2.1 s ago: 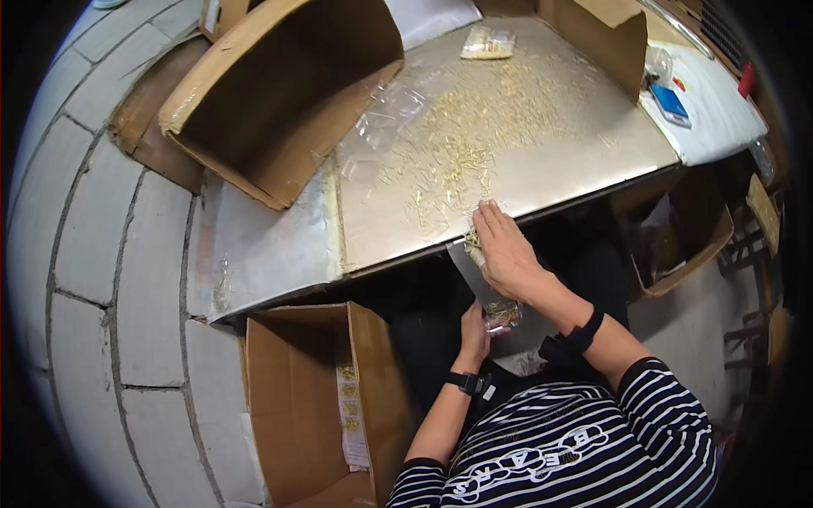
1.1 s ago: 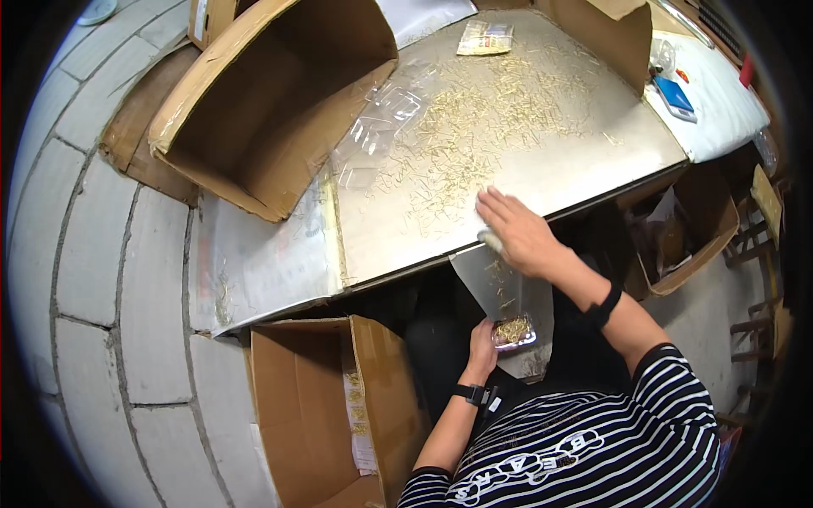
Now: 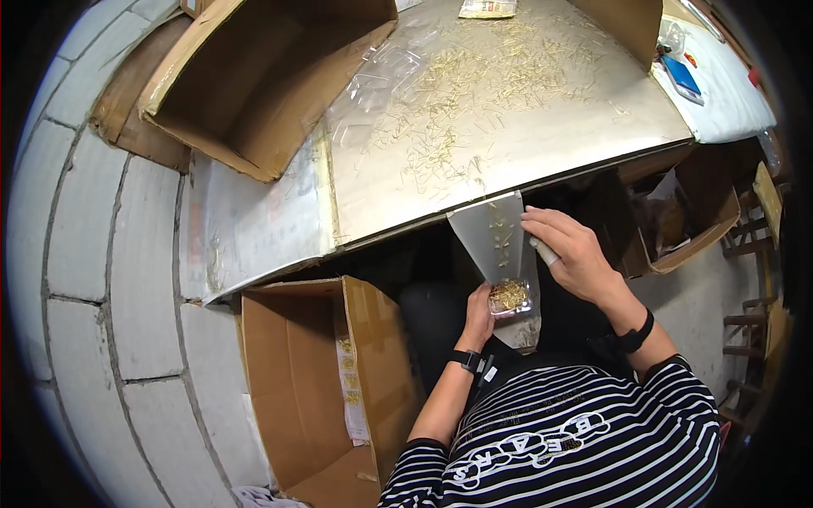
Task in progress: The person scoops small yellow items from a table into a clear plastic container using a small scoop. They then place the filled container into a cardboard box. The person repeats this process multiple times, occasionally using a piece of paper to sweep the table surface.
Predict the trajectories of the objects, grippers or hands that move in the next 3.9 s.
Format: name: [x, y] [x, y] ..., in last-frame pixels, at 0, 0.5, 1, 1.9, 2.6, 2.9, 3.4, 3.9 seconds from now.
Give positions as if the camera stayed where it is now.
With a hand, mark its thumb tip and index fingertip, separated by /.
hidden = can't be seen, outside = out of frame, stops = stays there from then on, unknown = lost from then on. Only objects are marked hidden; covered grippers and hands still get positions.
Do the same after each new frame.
clear plastic container: [509, 298] [507, 301] [493, 311] [489, 303] [491, 294] [491, 292] [480, 300] [510, 293]
left hand: [488, 284]/[502, 281] [482, 282]/[502, 284] [473, 289]/[496, 289] [473, 286]/[486, 279] [462, 284]/[479, 278] [465, 284]/[481, 276] [454, 292]/[469, 285] [486, 271]/[501, 270]
right hand: [539, 243]/[528, 223] [545, 275]/[534, 261] [512, 313]/[497, 283] [524, 308]/[503, 290] [518, 276]/[510, 260] [508, 280]/[501, 265] [504, 263]/[503, 244] [497, 229]/[481, 205]

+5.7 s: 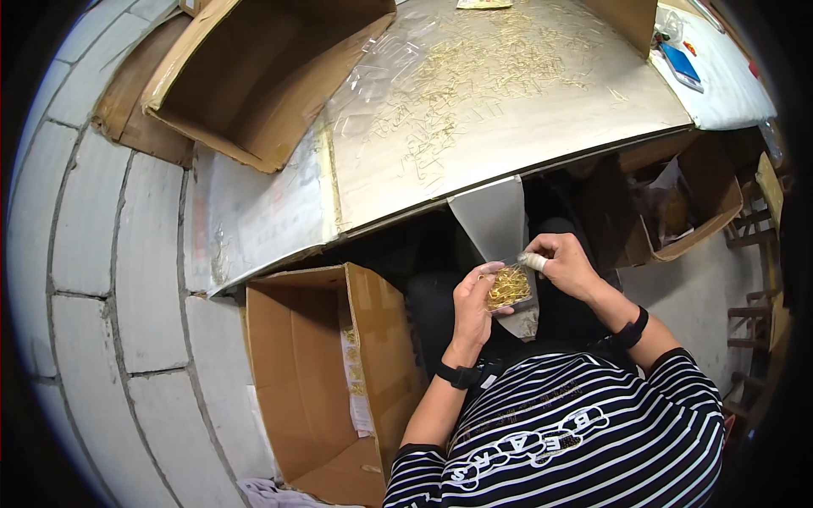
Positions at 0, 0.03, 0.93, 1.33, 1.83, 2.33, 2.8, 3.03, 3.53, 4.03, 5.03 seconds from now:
clear plastic container: [509, 286] [508, 285] [508, 293] [507, 290] [484, 286] [490, 276] [491, 276] [491, 274] [439, 278] [310, 376] [367, 416]
left hand: [489, 274]/[500, 266] [489, 275]/[499, 266] [473, 268]/[502, 270] [472, 266]/[503, 269] [457, 265]/[483, 259] [468, 267]/[477, 260] [459, 268]/[479, 261] [462, 267]/[481, 259] [399, 268]/[422, 263] [294, 382]/[299, 376] [346, 400]/[350, 401]
right hand: [528, 260]/[525, 258] [529, 259]/[526, 257] [502, 271]/[499, 263] [496, 268]/[492, 261] [514, 282]/[488, 265] [529, 263]/[516, 237] [513, 257]/[510, 260] [518, 263]/[515, 255] [526, 254]/[516, 243] [511, 291]/[489, 284] [478, 290]/[460, 277]

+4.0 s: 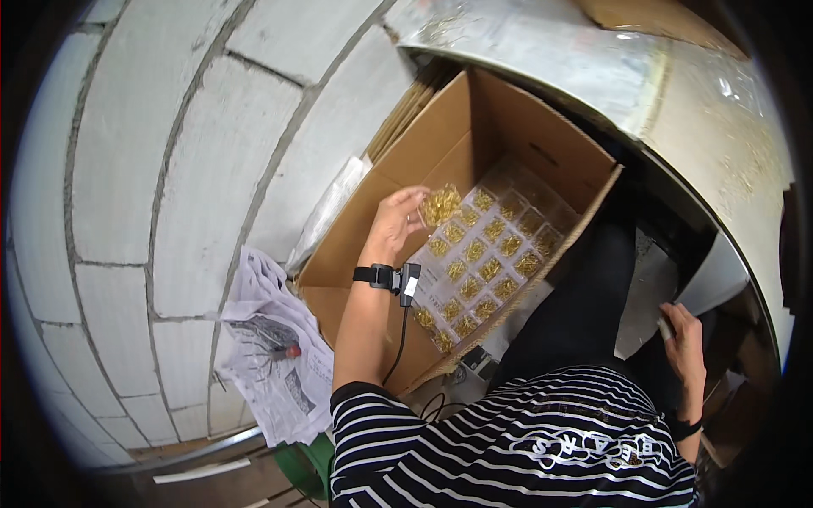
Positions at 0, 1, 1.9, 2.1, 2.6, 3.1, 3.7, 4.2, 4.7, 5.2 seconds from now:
clear plastic container: [440, 204] [417, 273] hidden hidden hidden hidden hidden hidden hidden hidden
clear plastic container: hidden hidden [684, 94] [678, 159] [642, 304] [657, 314] [644, 312] [634, 310] [651, 314] [654, 309]
left hand: [418, 195]/[427, 194] [414, 243]/[417, 248] [677, 81]/[675, 76] [686, 157]/[681, 132] [650, 269]/[650, 282] [661, 282]/[666, 296] [656, 279]/[659, 294] [643, 289]/[643, 292] [661, 275]/[664, 290] [660, 274]/[666, 288]
right hand: [668, 330]/[665, 308] [676, 311]/[679, 289] [777, 251]/[784, 239] [741, 194]/[753, 180] [729, 189]/[739, 171] [734, 322]/[744, 305] [660, 335]/[663, 316] [761, 188]/[762, 174] [752, 244]/[760, 224] [691, 330]/[700, 305]

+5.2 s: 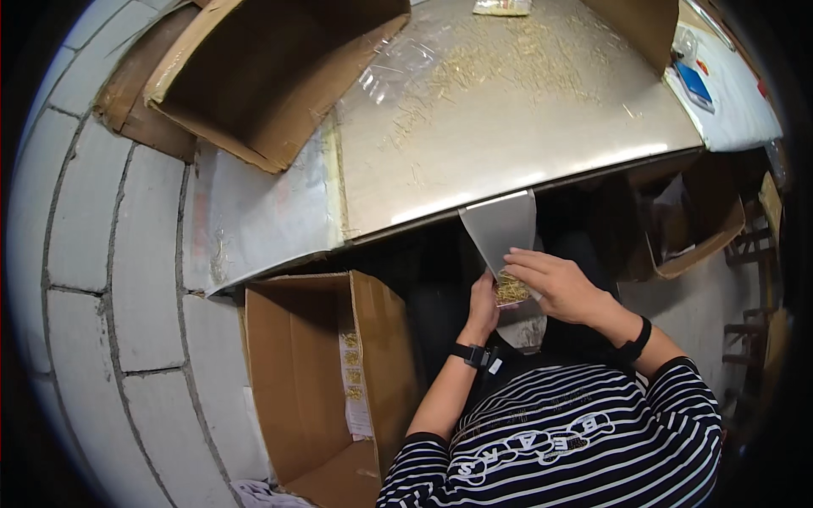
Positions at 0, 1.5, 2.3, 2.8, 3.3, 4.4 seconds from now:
clear plastic container: [512, 290] [523, 302] [501, 278] [493, 287] [475, 297] [513, 288]
left hand: [487, 267]/[507, 265] [512, 284]/[519, 280] [498, 290]/[493, 264] [468, 283]/[484, 268] [454, 292]/[463, 283] [490, 264]/[504, 261]
right hand: [532, 285]/[512, 268] [532, 280]/[526, 265] [530, 292]/[518, 268] [522, 302]/[507, 272] [450, 249]/[432, 219] [492, 228]/[476, 203]

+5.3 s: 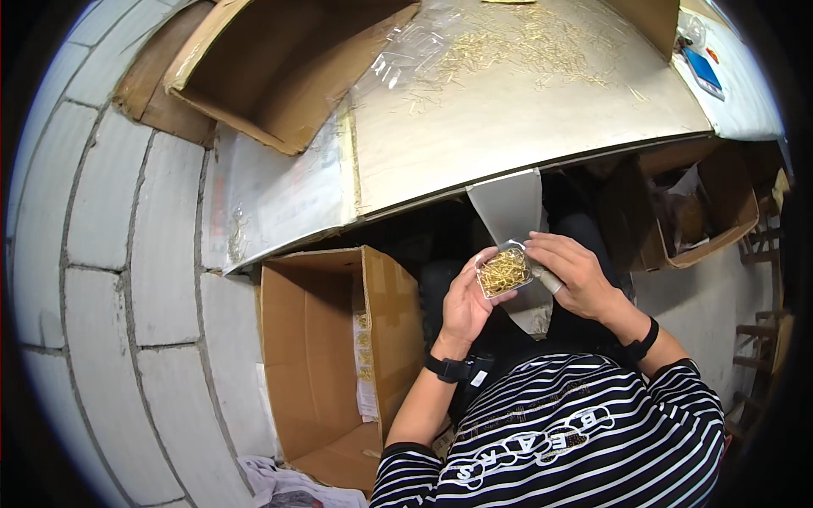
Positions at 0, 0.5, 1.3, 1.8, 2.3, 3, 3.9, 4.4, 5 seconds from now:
clear plastic container: [503, 271] [406, 281] [381, 398] [390, 390] [351, 373] hidden hidden hidden hidden
clear plastic container: hidden hidden hidden hidden hidden [346, 124] [462, 289] [504, 274] [525, 271]
pile of gold paper clips: [514, 51] [514, 51] [514, 51] [514, 51] [514, 51] [525, 53] [511, 49] [489, 51] [515, 35]
left hand: [475, 267]/[494, 250] [362, 279]/[388, 264] [371, 405]/[372, 402] [386, 401]/[387, 405] [311, 345]/[316, 351] [342, 139]/[337, 142] [453, 282]/[453, 273] [488, 257]/[498, 253] [498, 255]/[516, 252]
right hand: [542, 273]/[530, 251] [546, 256]/[530, 238] [538, 284]/[519, 273] [532, 305]/[519, 293] [515, 232]/[498, 215] [574, 68]/[571, 52] [487, 90]/[493, 62] [464, 123]/[460, 99] [553, 213]/[541, 193]

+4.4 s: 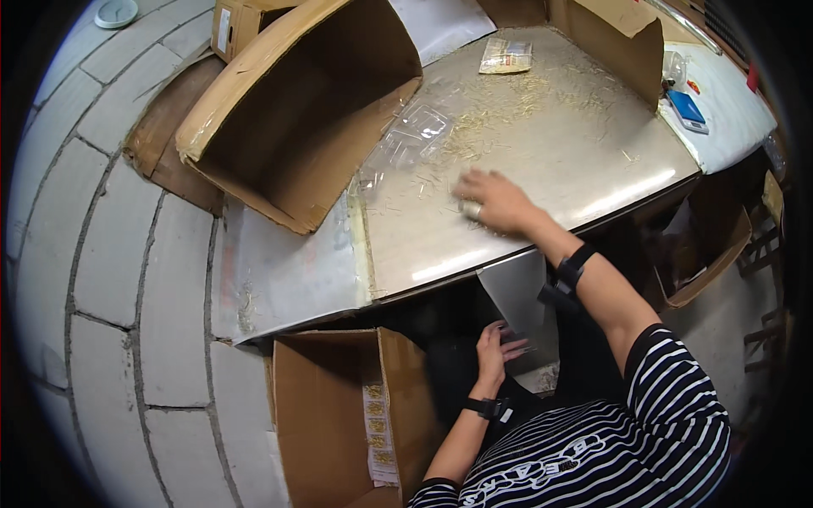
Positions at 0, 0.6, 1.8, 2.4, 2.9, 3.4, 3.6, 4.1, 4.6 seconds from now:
clear plastic container: [511, 342] [530, 337] [521, 344] [525, 340] [522, 357] [515, 360] [515, 352] [514, 351] [507, 343]
pile of gold paper clips: [489, 133] [515, 118] [493, 117] [501, 113] stops
left hand: [495, 327]/[504, 322] [504, 325]/[521, 320] [505, 327]/[515, 325] [501, 320]/[517, 317] [500, 341]/[518, 342] [497, 339]/[513, 335] [495, 336]/[510, 333] [496, 331]/[504, 326] [490, 332]/[494, 327]
right hand: [468, 204]/[462, 180] [555, 286]/[543, 269] [476, 215]/[469, 195] [514, 308]/[496, 290] [565, 343]/[552, 329] [535, 360]/[515, 339] [538, 359]/[517, 339] [533, 359]/[510, 336] [535, 344]/[517, 322]

